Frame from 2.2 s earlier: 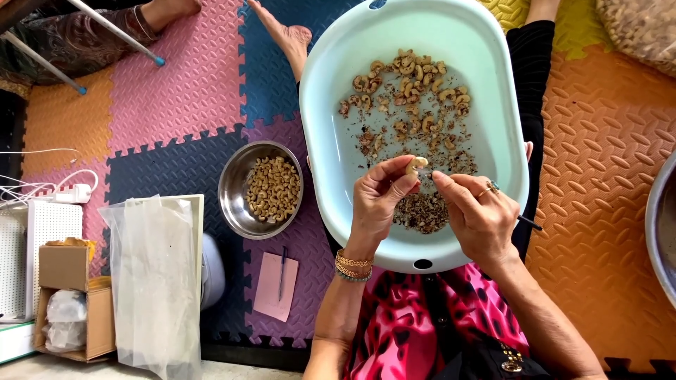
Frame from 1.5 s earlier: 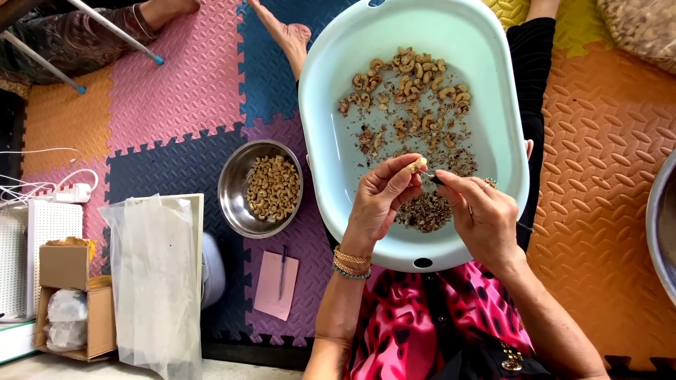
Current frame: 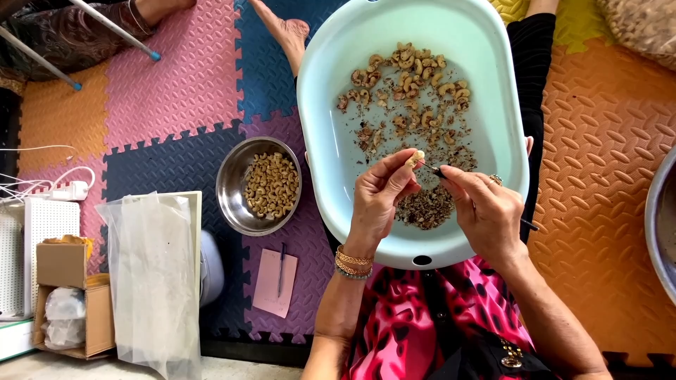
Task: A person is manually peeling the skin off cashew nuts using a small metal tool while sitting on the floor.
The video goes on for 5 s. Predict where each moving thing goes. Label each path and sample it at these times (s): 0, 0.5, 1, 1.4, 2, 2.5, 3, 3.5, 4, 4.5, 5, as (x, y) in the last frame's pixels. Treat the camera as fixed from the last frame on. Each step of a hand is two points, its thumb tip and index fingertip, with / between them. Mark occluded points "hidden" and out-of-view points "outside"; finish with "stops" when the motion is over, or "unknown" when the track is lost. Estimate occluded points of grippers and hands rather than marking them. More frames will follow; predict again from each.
left hand: (407, 166)/(411, 151) (406, 167)/(409, 151) (408, 167)/(411, 150) (408, 165)/(410, 148) (401, 161)/(409, 149) (396, 159)/(407, 152) (405, 165)/(406, 152) (413, 171)/(412, 157) (408, 168)/(411, 156) (401, 162)/(404, 154) (399, 164)/(405, 156)

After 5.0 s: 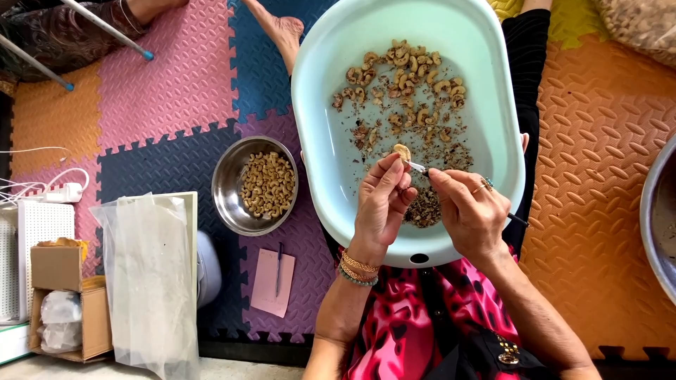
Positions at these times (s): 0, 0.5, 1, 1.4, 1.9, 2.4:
pale cashew nut: (401, 152) (412, 162) (408, 161) (408, 160) (417, 169) (413, 166)
left hand: (395, 163)/(400, 156) (404, 171)/(411, 163) (403, 169)/(409, 164) (404, 166)/(409, 162) (411, 174)/(415, 162) (405, 171)/(412, 163)

